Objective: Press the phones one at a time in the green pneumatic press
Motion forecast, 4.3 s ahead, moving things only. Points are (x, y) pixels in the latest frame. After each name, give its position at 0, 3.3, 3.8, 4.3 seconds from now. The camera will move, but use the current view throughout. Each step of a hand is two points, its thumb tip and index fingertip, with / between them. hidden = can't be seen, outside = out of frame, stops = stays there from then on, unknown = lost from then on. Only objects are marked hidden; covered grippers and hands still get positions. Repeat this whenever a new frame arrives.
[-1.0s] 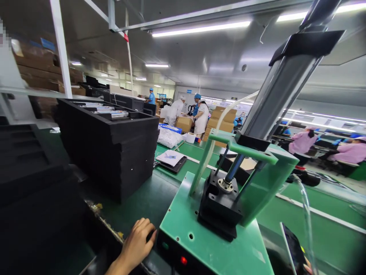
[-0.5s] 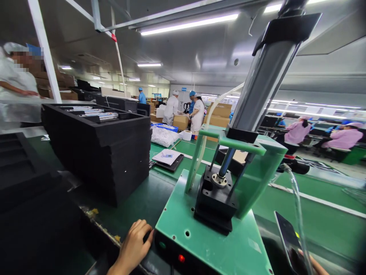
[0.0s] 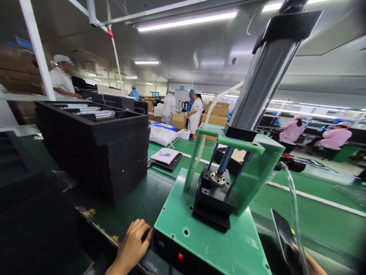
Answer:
right hand: (289, 248)/(287, 235) (296, 246)/(285, 226) stops

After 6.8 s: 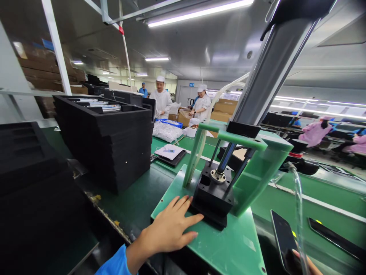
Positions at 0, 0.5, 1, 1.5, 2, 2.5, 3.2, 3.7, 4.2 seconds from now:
black-screen phone with yellow tab: hidden hidden hidden hidden hidden hidden hidden (214, 208) (128, 267)
black-screen phone with yellow tab: hidden hidden (285, 243) (285, 241) (285, 241) (286, 242) (285, 240) outside (214, 209)
left hand: (197, 238)/(203, 216) (200, 240)/(205, 218) (198, 236)/(204, 217) (197, 230)/(203, 215) (197, 230)/(203, 215) (197, 230)/(203, 215) (203, 229)/(202, 212) (215, 202)/(214, 197) outside

